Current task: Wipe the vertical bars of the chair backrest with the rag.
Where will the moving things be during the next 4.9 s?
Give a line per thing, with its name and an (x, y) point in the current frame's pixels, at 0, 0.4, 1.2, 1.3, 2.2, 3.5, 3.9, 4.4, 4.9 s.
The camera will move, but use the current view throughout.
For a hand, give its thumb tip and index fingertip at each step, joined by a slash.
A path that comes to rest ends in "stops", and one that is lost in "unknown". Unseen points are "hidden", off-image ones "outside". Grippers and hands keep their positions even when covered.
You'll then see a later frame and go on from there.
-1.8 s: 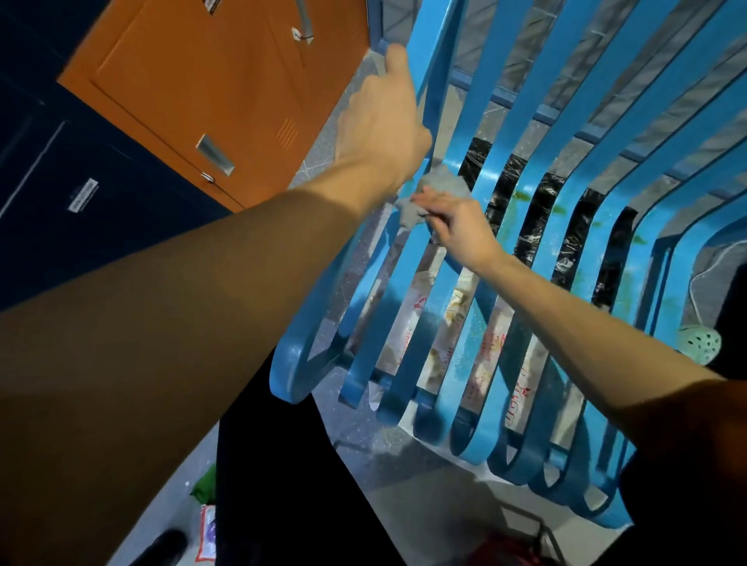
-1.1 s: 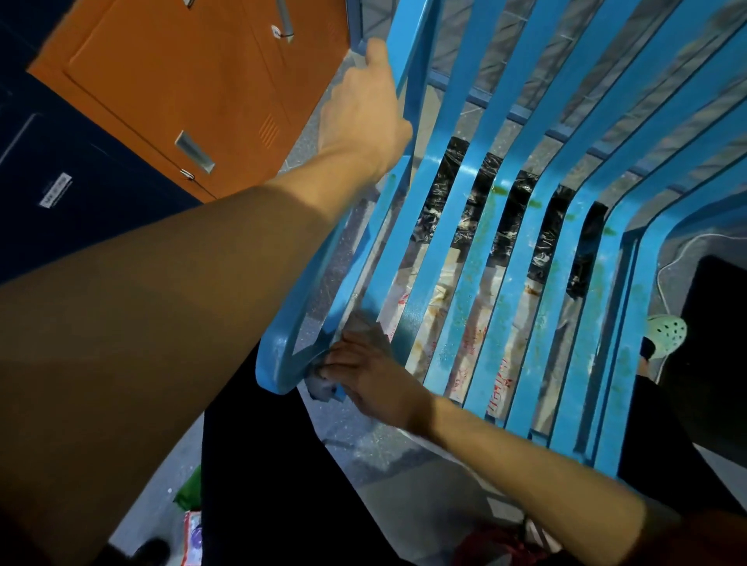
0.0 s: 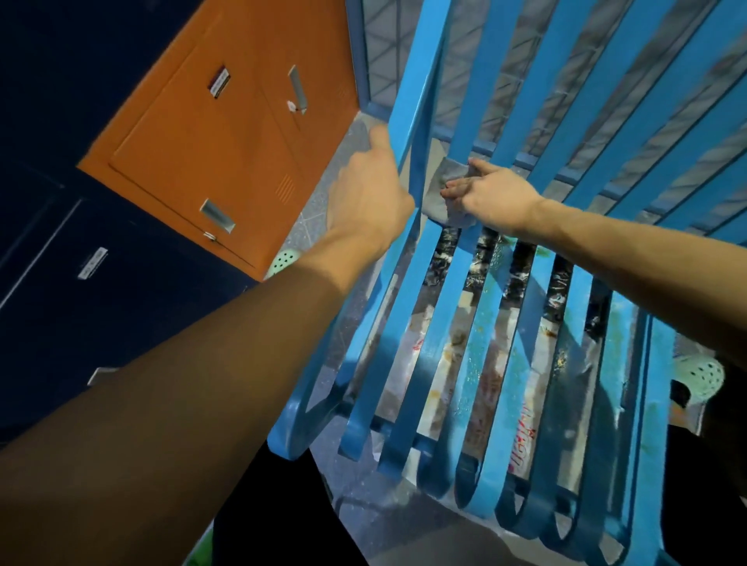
small grey rag: (449, 193) (500, 52) outside outside outside (491, 18) outside (438, 182) (512, 20)
left hand: (385, 180)/(383, 140) (391, 174)/(387, 133) (406, 151)/(392, 131) (406, 152)/(389, 132) (403, 146)/(384, 129) (409, 149)/(386, 124) (404, 146)/(382, 121) (408, 144)/(384, 124) (404, 144)/(381, 117)
right hand: (477, 195)/(458, 200) (541, 73)/(511, 61) outside outside outside (466, 53)/(468, 53) outside/(489, 4) (443, 172)/(444, 179) outside

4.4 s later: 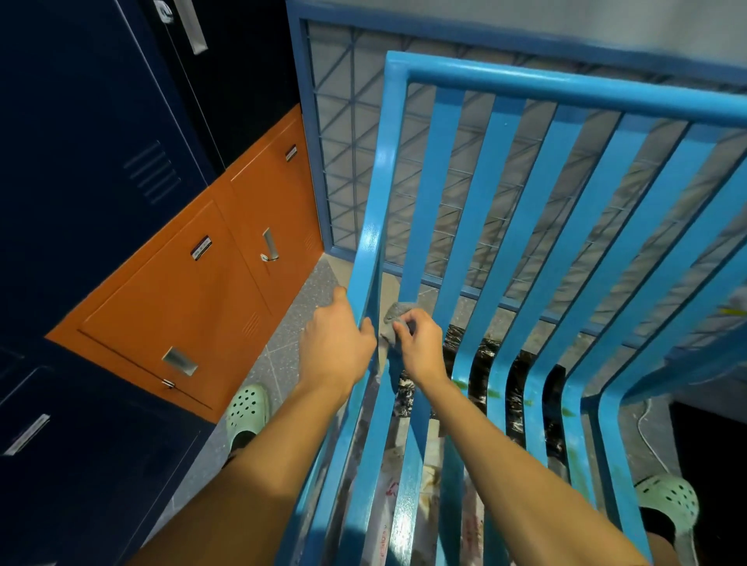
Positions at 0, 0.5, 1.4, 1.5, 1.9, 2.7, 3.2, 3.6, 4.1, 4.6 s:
small grey rag: (394, 331) (435, 232) (415, 231) (413, 238) (399, 315) (413, 258) (426, 156) (406, 280) (390, 351) (371, 446)
right hand: (398, 323)/(399, 329) (455, 209)/(455, 219) (414, 234)/(414, 233) (413, 242)/(412, 240) (397, 317)/(398, 322) (413, 250)/(413, 256) (429, 158)/(429, 158) (399, 287)/(399, 289) (389, 356)/(383, 357) (365, 458)/(361, 441)

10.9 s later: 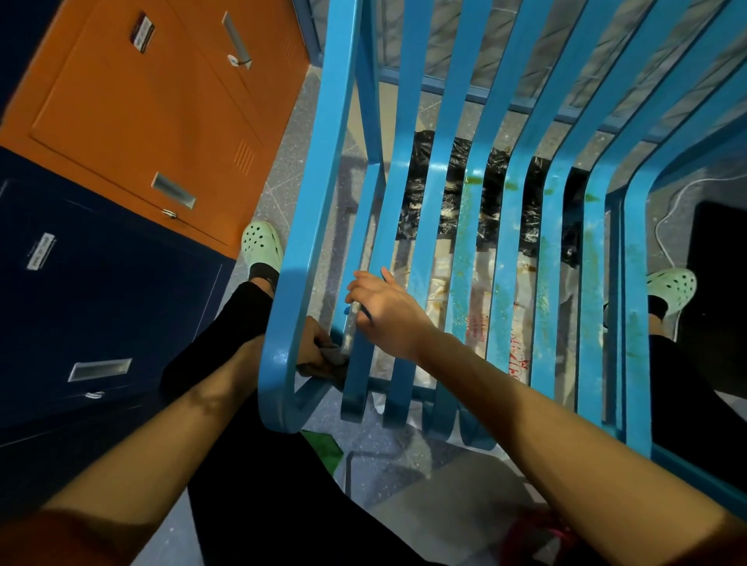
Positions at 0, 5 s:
small grey rag: (347, 333) (387, 225)
left hand: (314, 367)/(317, 367) (385, 195)/(386, 235)
right hand: (364, 308)/(347, 296) (393, 238)/(378, 226)

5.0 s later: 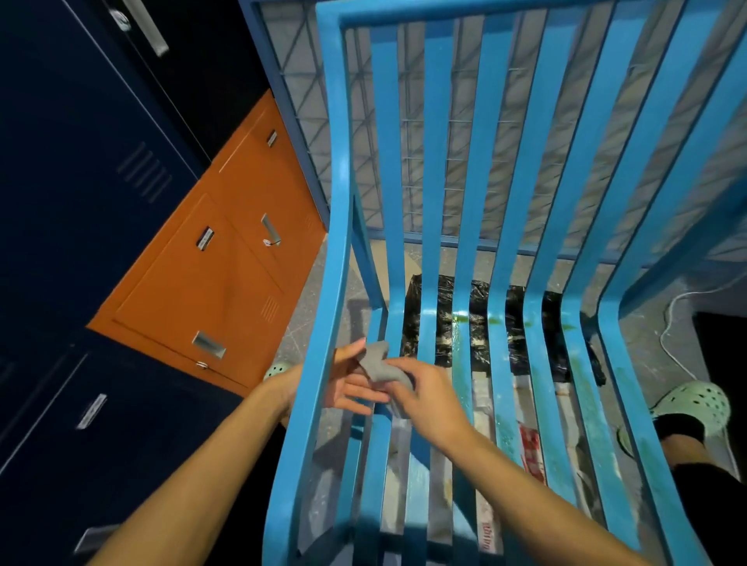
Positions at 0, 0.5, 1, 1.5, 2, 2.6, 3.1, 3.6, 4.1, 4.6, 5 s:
small grey rag: (383, 370) (416, 499) (417, 394) (410, 484) (417, 363) (423, 328) (406, 401) (410, 380) (407, 377) (403, 444) (409, 340)
left hand: (378, 346)/(386, 377) (372, 321)/(334, 254) (338, 306)/(335, 234) (341, 308)/(334, 233) (344, 298)/(329, 222) stops
right hand: (389, 381)/(375, 371) (422, 532)/(401, 475) (387, 426)/(393, 412) (392, 518)/(400, 460) (428, 389)/(417, 343) (430, 352)/(423, 308) (389, 422)/(408, 380) (420, 404)/(410, 357) (403, 396)/(409, 360) (408, 468)/(398, 420) (413, 359)/(414, 326)

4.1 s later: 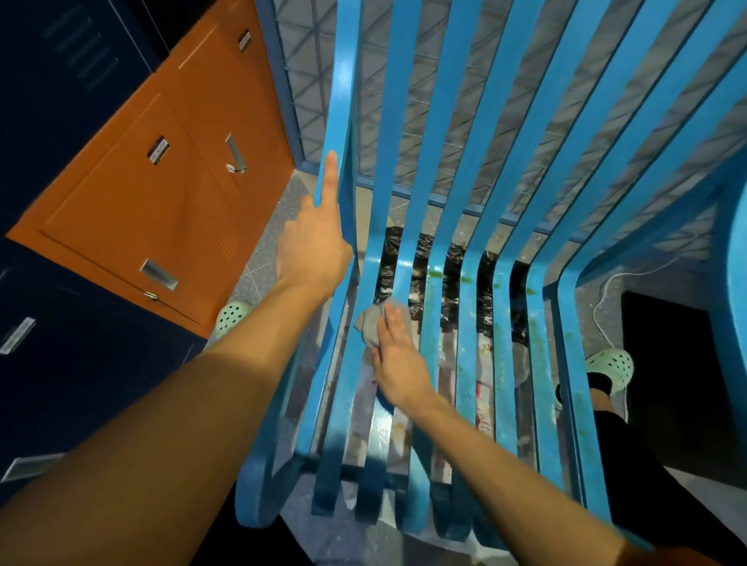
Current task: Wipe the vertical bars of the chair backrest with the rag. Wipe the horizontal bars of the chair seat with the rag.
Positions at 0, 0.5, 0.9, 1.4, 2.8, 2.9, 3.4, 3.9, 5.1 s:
small grey rag: (381, 324) (373, 385) (384, 288) (364, 433) (366, 408) (365, 431) (390, 273) (375, 363) (417, 481)
left hand: (326, 235)/(327, 147) (326, 238)/(326, 147) (328, 234)/(324, 145) (328, 235)/(324, 148) (329, 235)/(326, 148) (329, 234)/(324, 147) (328, 230)/(321, 150) (325, 233)/(326, 151) (386, 434)/(373, 393)
right hand: (374, 341)/(383, 308) (375, 407)/(370, 364) (386, 307)/(391, 275) (362, 459)/(358, 411) (365, 433)/(369, 385) (367, 460)/(368, 407) (404, 299)/(398, 256) (393, 395)/(381, 341) (434, 516)/(415, 458)

